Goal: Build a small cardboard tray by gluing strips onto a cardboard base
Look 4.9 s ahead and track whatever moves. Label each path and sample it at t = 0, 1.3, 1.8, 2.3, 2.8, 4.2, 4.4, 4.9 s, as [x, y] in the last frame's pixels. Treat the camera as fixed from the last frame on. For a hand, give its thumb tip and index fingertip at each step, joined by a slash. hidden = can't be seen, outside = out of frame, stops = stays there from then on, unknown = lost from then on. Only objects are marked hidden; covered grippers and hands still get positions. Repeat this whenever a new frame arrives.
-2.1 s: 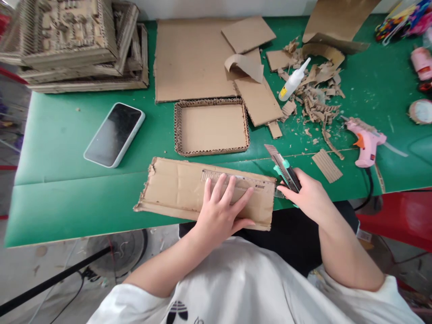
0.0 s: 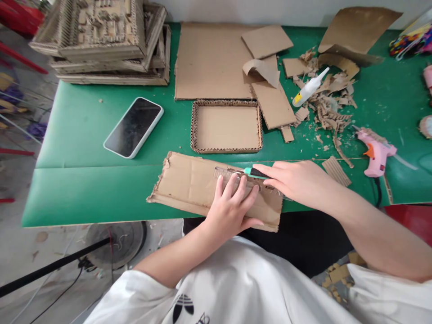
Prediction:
black and teal utility knife: [257, 173] [262, 176] [257, 174] [257, 174] [260, 176] [281, 184] [283, 185] [290, 188]
left hand: [264, 224]/[257, 187] [264, 221]/[252, 184] [263, 221]/[252, 184] [264, 224]/[251, 184] [262, 220]/[250, 184] [264, 218]/[255, 184] [264, 217]/[255, 184] [263, 212]/[255, 183]
right hand: [265, 181]/[255, 167] [275, 184]/[261, 168] [268, 182]/[256, 166] [270, 182]/[255, 168] [275, 183]/[258, 170] [301, 190]/[281, 176] [305, 190]/[284, 177] [312, 194]/[291, 179]

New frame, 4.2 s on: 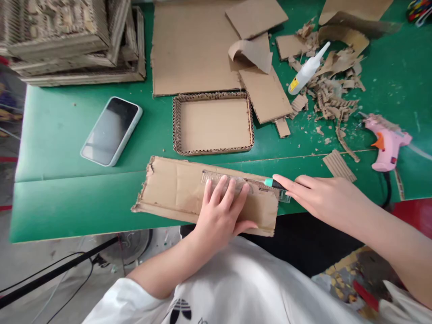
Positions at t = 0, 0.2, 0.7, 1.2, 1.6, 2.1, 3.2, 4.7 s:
black and teal utility knife: [277, 185] [279, 186] [287, 189] [301, 192] [313, 194] hidden [246, 177] [260, 181]
left hand: [257, 224]/[247, 187] [258, 222]/[247, 187] [256, 217]/[247, 186] [255, 215]/[248, 186] [253, 214]/[249, 186] [254, 214]/[248, 187] [254, 218]/[248, 186] [251, 212]/[245, 184]
right hand: [298, 191]/[276, 177] [303, 191]/[279, 178] [311, 194]/[287, 180] [325, 199]/[300, 183] [339, 201]/[315, 186] unknown

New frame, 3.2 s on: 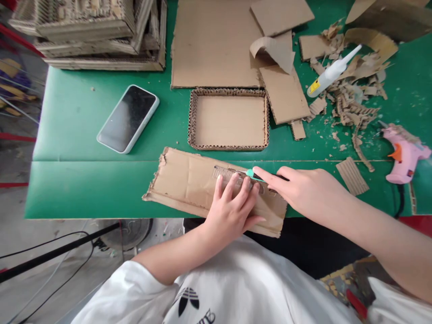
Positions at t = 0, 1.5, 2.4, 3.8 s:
black and teal utility knife: [258, 176] [271, 181] [276, 184] [291, 189]
left hand: [263, 217]/[259, 185] [260, 211]/[256, 184] [260, 210]/[256, 184] [258, 208]/[260, 183]
right hand: [284, 184]/[257, 170] [304, 189]/[266, 175] [315, 193]/[272, 177] [335, 201]/[289, 184]

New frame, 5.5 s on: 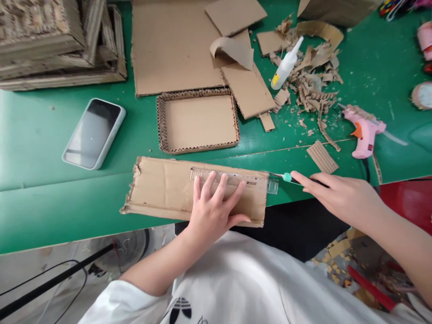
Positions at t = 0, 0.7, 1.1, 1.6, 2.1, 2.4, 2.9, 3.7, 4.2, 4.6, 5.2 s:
black and teal utility knife: [296, 180] [281, 180] [277, 180] [280, 180] [288, 181] [294, 182] [307, 185] [237, 170] stops
left hand: [249, 217]/[244, 184] [246, 212]/[244, 184] [245, 212]/[244, 184] [245, 210]/[244, 184] stops
right hand: [316, 185]/[293, 175] [307, 182]/[278, 174] [304, 181]/[273, 173] [315, 186]/[276, 176] [328, 185]/[285, 176] [332, 185]/[290, 177] [332, 189]/[304, 179] [253, 177]/[233, 163] [256, 178]/[230, 165] [254, 179]/[226, 166] [258, 176]/[229, 164]

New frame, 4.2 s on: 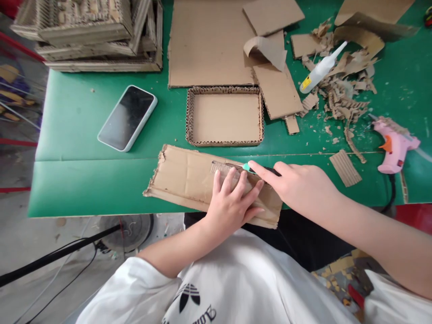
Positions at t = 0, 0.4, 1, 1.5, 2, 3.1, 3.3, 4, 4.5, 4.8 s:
black and teal utility knife: [255, 169] [255, 170] [258, 170] [266, 173] [269, 174] [283, 178] [287, 180] [298, 183] [304, 185] [312, 189]
right hand: [278, 179]/[252, 164] [276, 180]/[249, 163] [280, 178]/[252, 162] [294, 180]/[261, 166] [298, 181]/[265, 168] [322, 186]/[280, 173] [327, 187]/[284, 174] [340, 192]/[293, 177] [348, 195]/[300, 179] [363, 199]/[310, 182]

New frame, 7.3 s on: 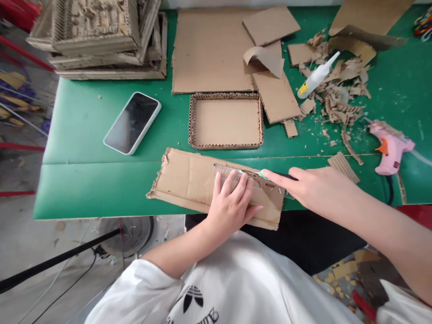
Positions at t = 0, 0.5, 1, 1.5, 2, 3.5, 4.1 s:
black and teal utility knife: [271, 176] [315, 189] [327, 188] [258, 174] [247, 169] stops
clear plastic ruler: [249, 181] [253, 182] [247, 189] [241, 190] stops
left hand: [261, 206]/[253, 180] [259, 203]/[252, 182] [250, 198]/[246, 179] [234, 191]/[231, 177] [233, 190]/[230, 176] stops
right hand: [302, 182]/[265, 172] [352, 198]/[308, 185] [335, 200]/[327, 175] [279, 180]/[250, 164] [268, 174]/[240, 160] [266, 180]/[233, 162] [272, 180]/[237, 164]

